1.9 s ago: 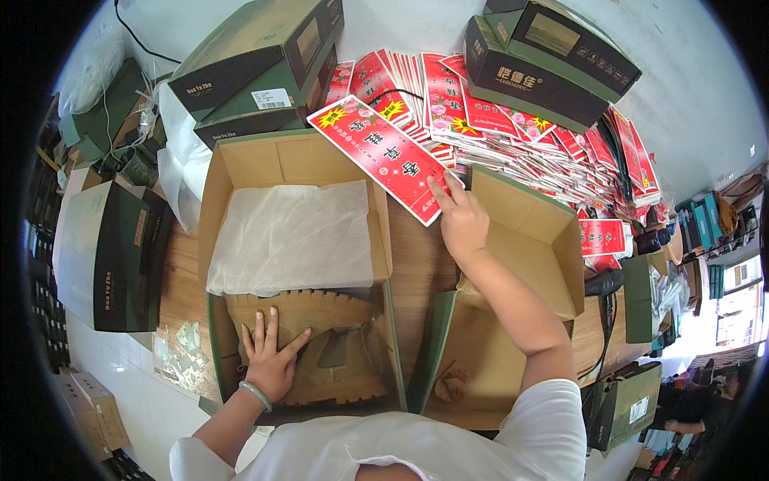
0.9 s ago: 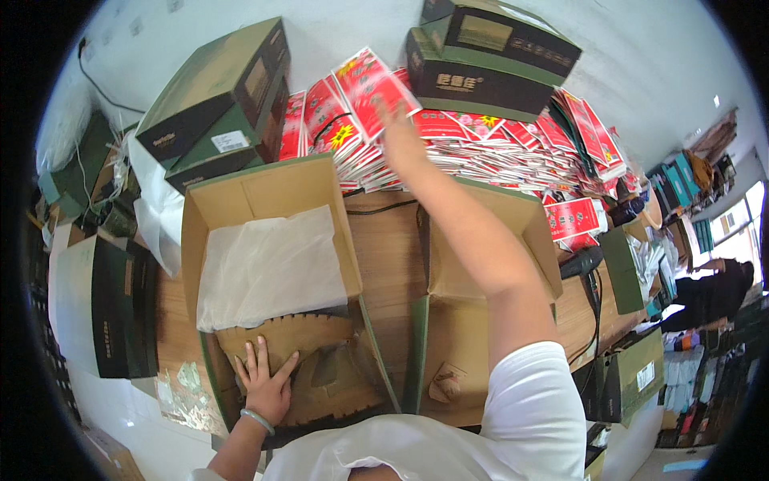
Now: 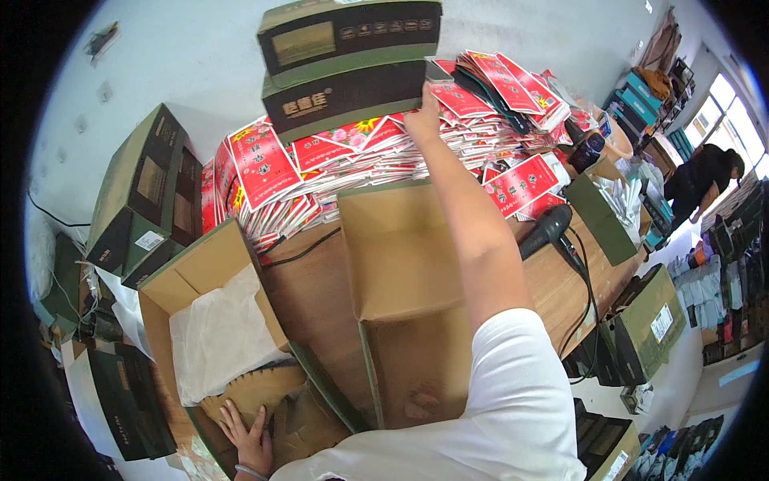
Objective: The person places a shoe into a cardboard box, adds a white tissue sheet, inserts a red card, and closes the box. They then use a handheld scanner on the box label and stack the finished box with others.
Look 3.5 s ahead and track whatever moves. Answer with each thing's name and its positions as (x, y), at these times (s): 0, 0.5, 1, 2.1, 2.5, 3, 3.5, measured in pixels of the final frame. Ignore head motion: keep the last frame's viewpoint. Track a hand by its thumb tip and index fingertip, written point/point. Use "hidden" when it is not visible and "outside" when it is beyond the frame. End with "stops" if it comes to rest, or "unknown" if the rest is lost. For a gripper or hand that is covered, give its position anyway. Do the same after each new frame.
red insole packet: hidden (385, 104) (380, 100) (367, 90) (344, 129) (345, 130) (363, 121)
stack of two green shoe boxes: (351, 66) (245, 98) (226, 118) stops
right hand: (408, 112)/(427, 82) (325, 152)/(329, 110) (403, 120)/(423, 96) (411, 102)/(412, 106) (371, 139)/(382, 141) (370, 148)/(384, 144) (445, 147)/(448, 131)

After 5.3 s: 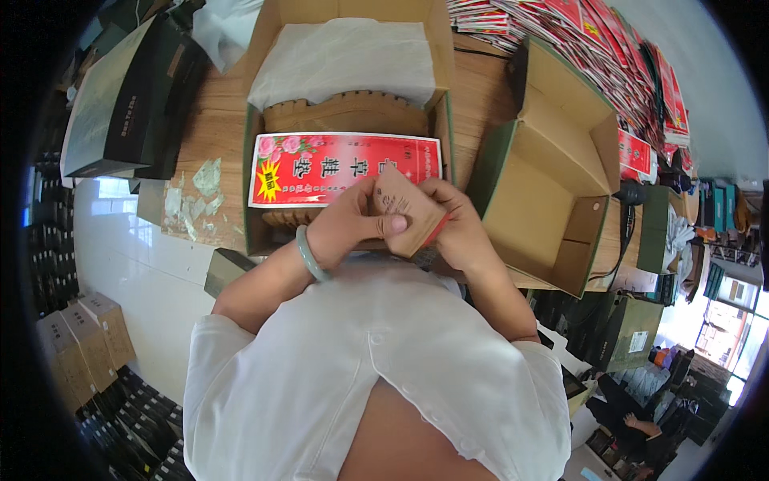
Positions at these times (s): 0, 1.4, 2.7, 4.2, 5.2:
white tissue sheet: (345, 60) (345, 60) (342, 59) (339, 176) (345, 168)
brown paper tag: (406, 210) (369, 239) (363, 231) hidden hidden
left hand: (402, 220)/(404, 188) (337, 235)/(337, 225) (280, 88)/(276, 67) (261, 262)/(272, 229) (255, 221)/(235, 195)
right hand: (412, 219)/(408, 203) (400, 231)/(393, 220) (415, 57)/(423, 45) (423, 242)/(406, 218) (467, 48)/(441, 54)

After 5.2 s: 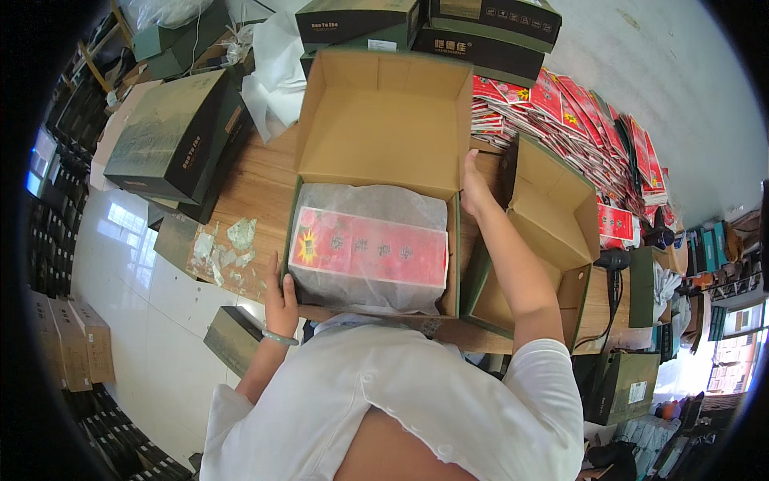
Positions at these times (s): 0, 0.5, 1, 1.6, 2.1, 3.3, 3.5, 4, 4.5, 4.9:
green shoe box with boots: (377, 210) (370, 256) (362, 240) (222, 152) (266, 163) stops
green shoe box with white labels: (538, 240) (538, 240) (538, 240) (538, 240) (527, 247) (442, 261) (440, 253) (408, 165) (372, 153) (388, 159)
left hand: (288, 277)/(272, 253) (233, 270)/(261, 250) (283, 273)/(274, 247) (236, 265)/(214, 257) (343, 289)/(344, 273) (351, 249)/(354, 231) (369, 257)/(362, 231) (354, 258)/(282, 184) (337, 232)/(275, 155) (337, 248)/(291, 161)
right hand: (470, 150)/(449, 155) (464, 249)/(470, 230) (438, 274)/(446, 256) (203, 250)/(199, 195) (571, 207)/(587, 216) (529, 316)/(524, 302) (502, 303)/(499, 295) (434, 283)/(435, 214) (591, 263)/(594, 263) (601, 292)/(614, 288)

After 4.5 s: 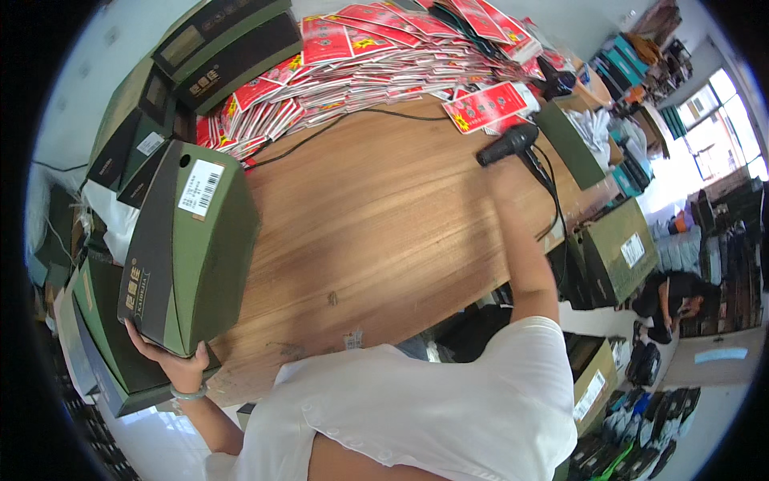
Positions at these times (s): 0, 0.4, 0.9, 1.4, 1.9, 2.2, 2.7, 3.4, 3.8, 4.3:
green shoe box with white labels: (190, 247) (203, 240) (214, 252) (242, 272) (251, 273) (252, 272) (252, 271) (244, 266) stops
black hair dryer: (509, 143) (509, 143) (476, 160) (454, 207) (426, 216) (425, 211) (424, 218) (423, 229) (424, 216) (415, 207)
left hand: (201, 338)/(126, 323) (217, 345)/(141, 312) (236, 358)/(154, 323) (255, 368)/(181, 320) (270, 366)/(201, 346) (271, 365)/(203, 348) (270, 364)/(202, 348) (257, 356)/(185, 341) (259, 357)/(188, 341) (265, 362)/(193, 344)
right hand: (492, 165)/(497, 162) (533, 177)/(544, 164) (477, 192)/(478, 196) (509, 272)/(488, 253) (477, 298)/(485, 254) (471, 294)/(482, 249) (474, 297)/(484, 252) (471, 307)/(483, 261) (472, 290)/(484, 254) (461, 288)/(474, 255)

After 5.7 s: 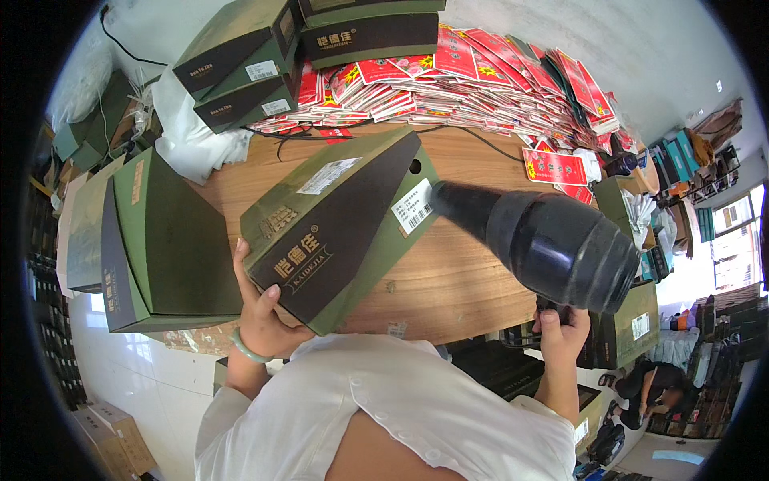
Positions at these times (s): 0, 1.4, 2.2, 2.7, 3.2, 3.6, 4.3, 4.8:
black hair dryer: (547, 243) (546, 214) (543, 238) (544, 258) (547, 228) (546, 229) (546, 235) (547, 224)
right hand: (544, 312)/(549, 288) (547, 289)/(556, 266) (537, 313)/(551, 285) (541, 329)/(553, 299) (547, 300)/(557, 272) (544, 300)/(551, 277) (547, 304)/(551, 284) (550, 290)/(554, 270)

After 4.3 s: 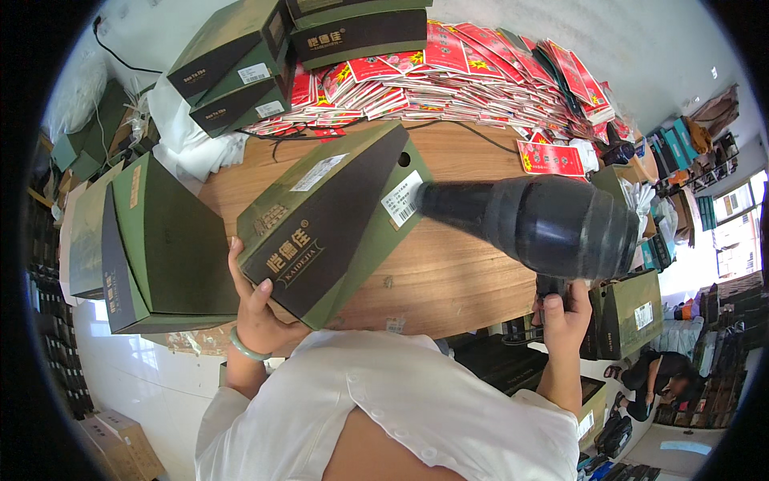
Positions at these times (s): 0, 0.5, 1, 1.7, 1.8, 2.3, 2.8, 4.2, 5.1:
green shoe box with white labels: (333, 222) (330, 225) (321, 232) (326, 248) (327, 249) (335, 257) (335, 259) (331, 257) (326, 260)
black hair dryer: (541, 222) (540, 211) (554, 188) (537, 204) stops
left hand: (320, 318)/(271, 279) (321, 317)/(269, 281) (306, 334)/(232, 286) (319, 353)/(252, 301) (319, 353)/(253, 301) (324, 355)/(265, 315) (323, 357)/(264, 315) (324, 355)/(263, 315) (313, 362)/(245, 305)
right hand: (544, 293)/(549, 273) (547, 278)/(551, 259) (551, 218)/(542, 231) (445, 201)/(448, 183) (436, 199)/(435, 181) (438, 205)/(430, 187) (438, 212)/(437, 186) (430, 188)/(435, 179) (409, 247)/(400, 227)

